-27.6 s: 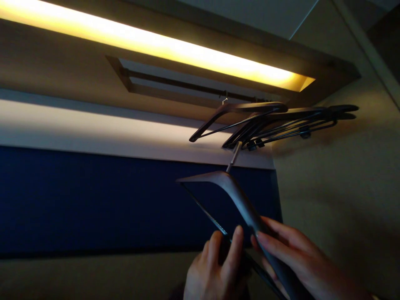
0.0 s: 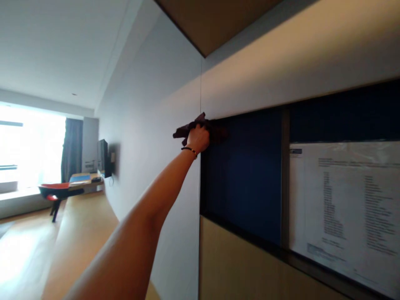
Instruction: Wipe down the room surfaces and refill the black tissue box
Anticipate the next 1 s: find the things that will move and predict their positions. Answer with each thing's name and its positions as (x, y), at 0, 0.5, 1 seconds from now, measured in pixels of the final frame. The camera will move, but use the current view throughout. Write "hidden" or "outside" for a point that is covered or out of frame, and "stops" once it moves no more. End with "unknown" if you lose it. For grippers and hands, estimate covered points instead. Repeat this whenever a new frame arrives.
dark brown cleaning cloth: (199, 128) (230, 174) (285, 257)

